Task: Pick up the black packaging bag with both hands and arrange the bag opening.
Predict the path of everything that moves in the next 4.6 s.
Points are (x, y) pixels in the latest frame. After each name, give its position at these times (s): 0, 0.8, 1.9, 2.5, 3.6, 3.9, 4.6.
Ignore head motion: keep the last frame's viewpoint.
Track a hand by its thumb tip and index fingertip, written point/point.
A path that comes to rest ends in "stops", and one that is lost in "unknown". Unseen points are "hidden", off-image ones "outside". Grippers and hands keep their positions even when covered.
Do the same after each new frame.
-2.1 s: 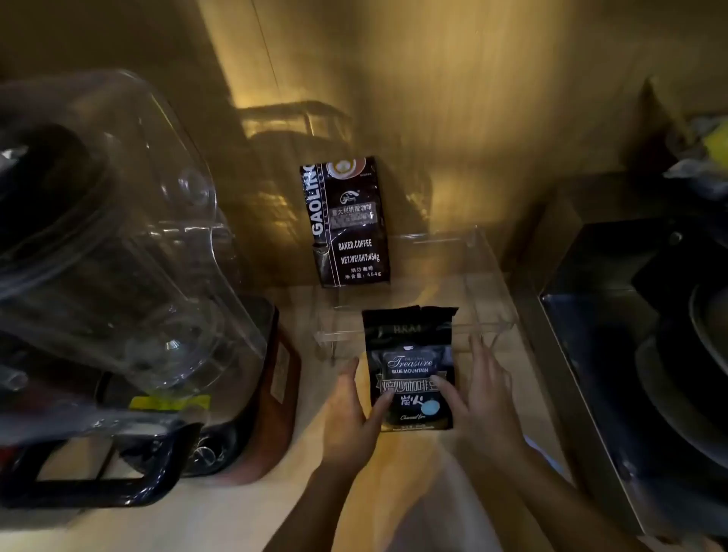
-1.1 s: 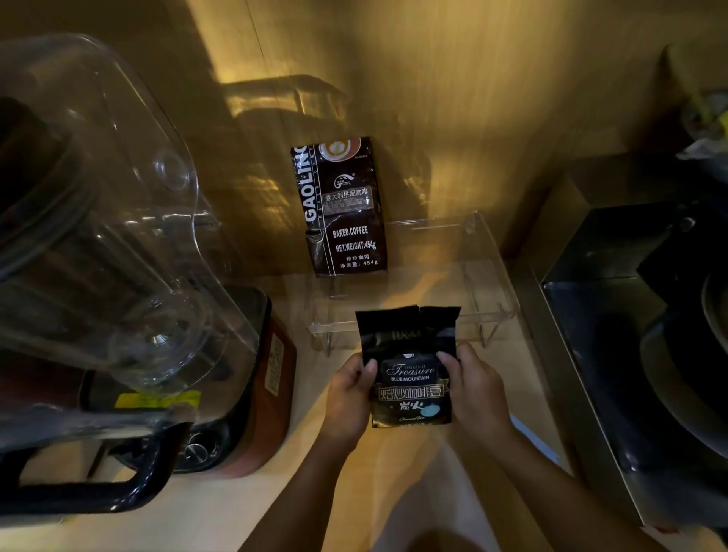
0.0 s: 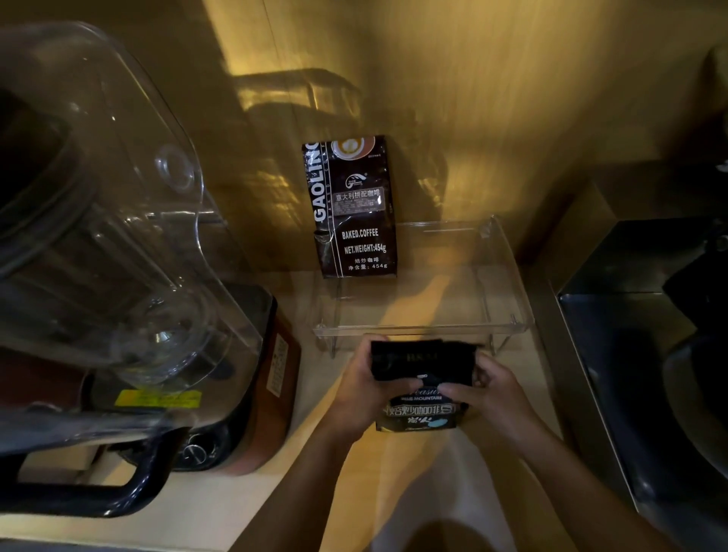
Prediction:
left hand: (418, 385)/(399, 350) (406, 380)/(411, 373) (402, 343)/(414, 336) (384, 320)/(411, 341) (387, 370)/(401, 363) (388, 377)/(378, 343) (388, 363)/(391, 351)
right hand: (440, 392)/(445, 355) (432, 385)/(432, 365) (445, 347)/(430, 340) (462, 331)/(437, 343) (437, 389)/(433, 371) (433, 386)/(435, 365) (451, 369)/(451, 358)

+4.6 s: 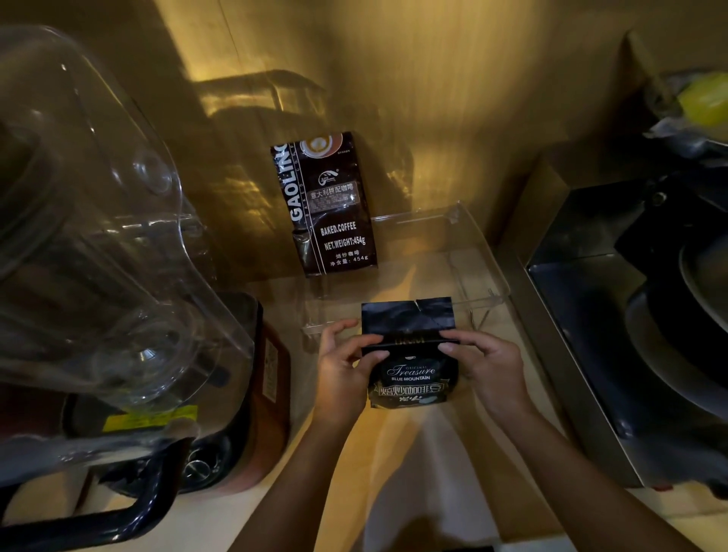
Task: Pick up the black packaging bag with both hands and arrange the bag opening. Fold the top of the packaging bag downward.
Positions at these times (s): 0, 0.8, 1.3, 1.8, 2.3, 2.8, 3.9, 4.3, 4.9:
black Treasure coffee bag: (409, 356) (418, 367) (426, 370) (429, 374) (430, 378) (423, 375) (413, 382) stops
left hand: (382, 350)/(384, 336) (416, 354)/(421, 345) (425, 343)/(426, 348) (422, 344)/(422, 352) (430, 342)/(421, 351) (423, 340)/(407, 348) (406, 347)/(403, 346) (392, 351)/(386, 358) (376, 346)/(379, 347)
right hand: (442, 346)/(441, 334) (434, 348)/(431, 347) (439, 348)/(439, 351) (442, 346)/(438, 346) (441, 331)/(441, 350) (440, 333)/(445, 342) (421, 342)/(427, 352) stops

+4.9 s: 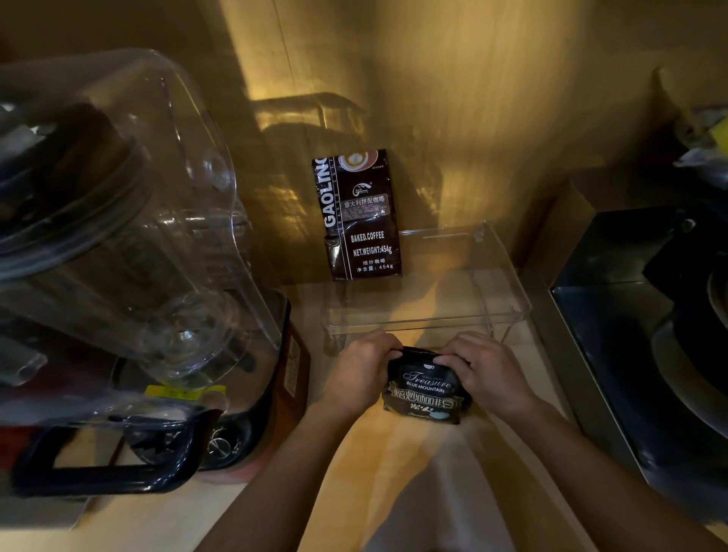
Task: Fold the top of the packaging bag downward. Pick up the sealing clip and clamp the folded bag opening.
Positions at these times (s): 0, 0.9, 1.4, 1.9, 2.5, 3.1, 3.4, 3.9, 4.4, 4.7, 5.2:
black Treasure coffee bag: (424, 386) (432, 387) (440, 387) (441, 382) (441, 382) (438, 384) (436, 383) (435, 385) (427, 384) (425, 379) (430, 379)
light blue sealing clip: hidden (516, 418) (516, 418) (516, 418) (528, 406) (512, 359) (483, 368) (479, 368) (475, 374) (479, 370) (508, 352)
left hand: (395, 349)/(398, 351) (411, 352)/(404, 348) (434, 351)/(440, 352) (437, 345)/(436, 352) (436, 350)/(437, 351) (431, 353)/(447, 350) (455, 357)/(446, 345) (447, 356)/(446, 350) (438, 360)/(444, 353) (432, 346)/(439, 340) (431, 342)/(437, 340)
right hand: (437, 354)/(444, 359) (463, 353)/(478, 363) (462, 362)/(475, 361) (501, 395)/(505, 385) (521, 413)/(515, 404) (504, 367)/(498, 357) (479, 378)/(479, 365) (484, 392)/(479, 368) (490, 396)/(491, 381) (480, 393)/(490, 385) (507, 369)/(510, 364)

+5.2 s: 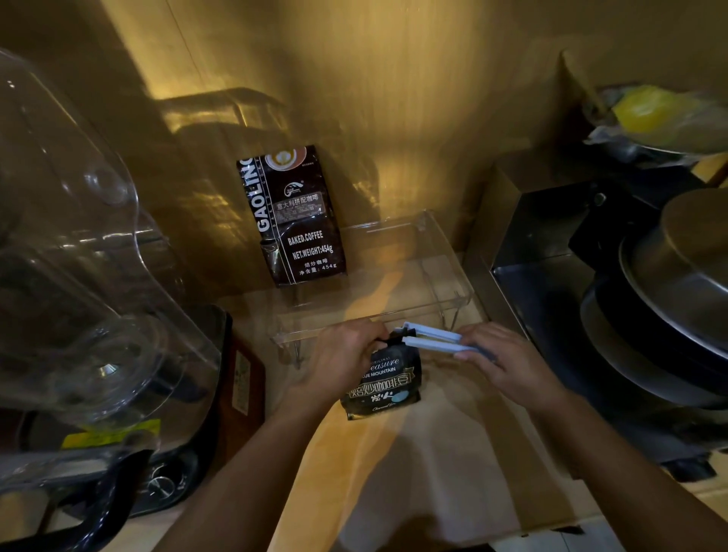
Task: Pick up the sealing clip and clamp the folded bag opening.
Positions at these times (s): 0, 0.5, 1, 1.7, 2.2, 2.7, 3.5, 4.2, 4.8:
black Treasure coffee bag: (383, 376) (389, 374) (394, 376) (395, 376) (395, 375) (403, 372) (404, 377) (400, 380) (392, 380)
light blue sealing clip: (449, 341) (441, 337) (420, 340) (419, 341) (415, 343) (392, 349) (380, 356) (377, 361) (386, 359)
left hand: (380, 339)/(386, 335) (384, 332)/(382, 334) (382, 339)/(384, 342) (398, 338)/(396, 337) (396, 336)/(396, 340) (390, 346)/(392, 349) (393, 345)/(399, 348) (391, 348)/(396, 349) (376, 346)/(375, 350)
right hand: (455, 355)/(458, 349) (453, 340)/(445, 330) (440, 343)/(432, 330) (433, 347)/(433, 329) (436, 348)/(437, 337) (407, 352)/(406, 338) (407, 361)/(404, 341) (405, 365)/(404, 347) (412, 363)/(413, 345)

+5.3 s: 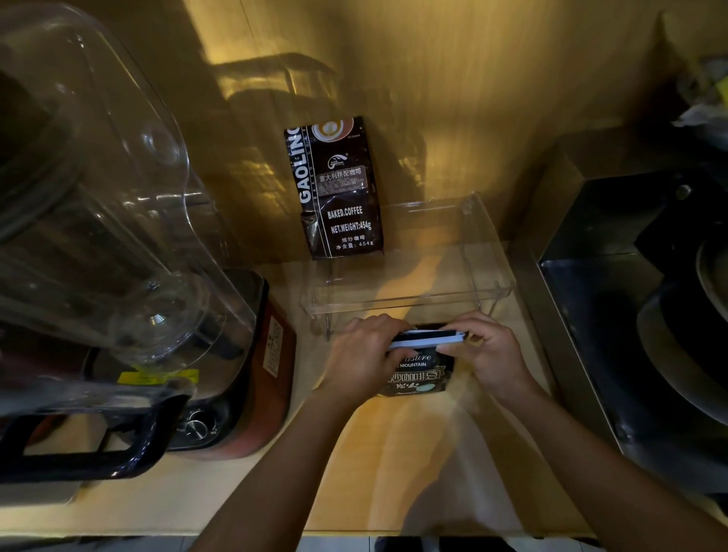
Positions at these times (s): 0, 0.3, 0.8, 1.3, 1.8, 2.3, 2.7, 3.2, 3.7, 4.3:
black Treasure coffee bag: (414, 364) (417, 364) (425, 365) (428, 365) (422, 366) (420, 368) (410, 364) (411, 368) (402, 368) (390, 367)
light blue sealing clip: (409, 341) (409, 340) (408, 339) (406, 339) (409, 339) (411, 344) (401, 345) (404, 347) (393, 347) (390, 344)
left hand: (416, 343)/(410, 321) (418, 339)/(412, 322) (424, 338)/(422, 326) (414, 338)/(419, 331) (414, 337)/(411, 325) (406, 342)/(409, 333) (397, 344)/(392, 330) (395, 343)/(395, 330) (378, 351)/(369, 338) (378, 350)/(368, 340)
right hand: (437, 349)/(439, 328) (437, 349)/(439, 328) (437, 348)/(437, 329) (435, 340)/(438, 330) (434, 341)/(437, 332) (433, 347)/(435, 341) (429, 344)/(433, 337) (420, 348)/(423, 329) (421, 348)/(423, 337) (393, 353)/(399, 341)

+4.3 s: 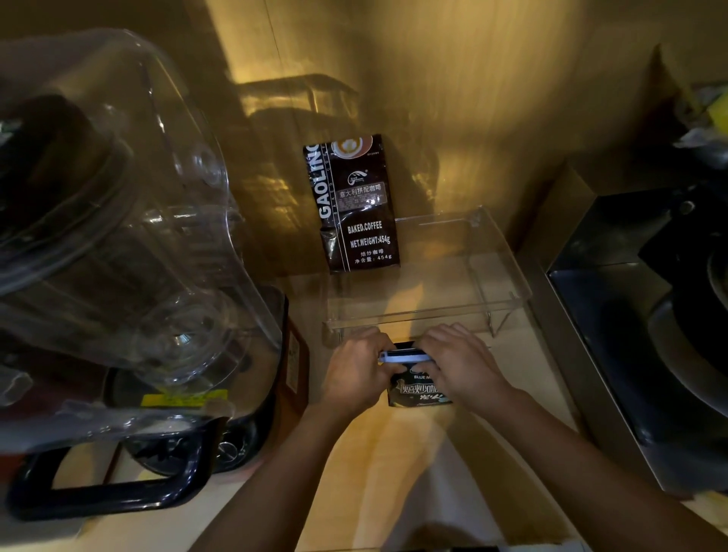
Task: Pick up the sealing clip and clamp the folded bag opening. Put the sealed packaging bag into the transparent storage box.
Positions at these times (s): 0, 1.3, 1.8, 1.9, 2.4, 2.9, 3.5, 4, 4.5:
black Treasure coffee bag: (415, 379) (411, 372) (423, 373) (423, 369) (430, 366) (430, 367) (477, 244) (469, 213) (455, 194)
light blue sealing clip: (414, 356) (425, 347) (424, 350) (424, 346) (432, 349) (429, 349) (479, 186) (465, 181) (452, 161)
left hand: (403, 363)/(393, 353) (391, 352)/(393, 342) (411, 372)/(404, 342) (413, 374)/(404, 334) (425, 390)/(388, 331) (431, 406)/(408, 360) (455, 290)/(430, 241) (452, 244)/(431, 223) (452, 196)/(425, 197)
right hand: (418, 365)/(423, 353) (413, 356)/(410, 349) (409, 359)/(408, 324) (422, 360)/(417, 315) (444, 369)/(478, 307) (439, 401)/(440, 354) (487, 291)/(499, 231) (475, 252)/(490, 199) (456, 230)/(472, 190)

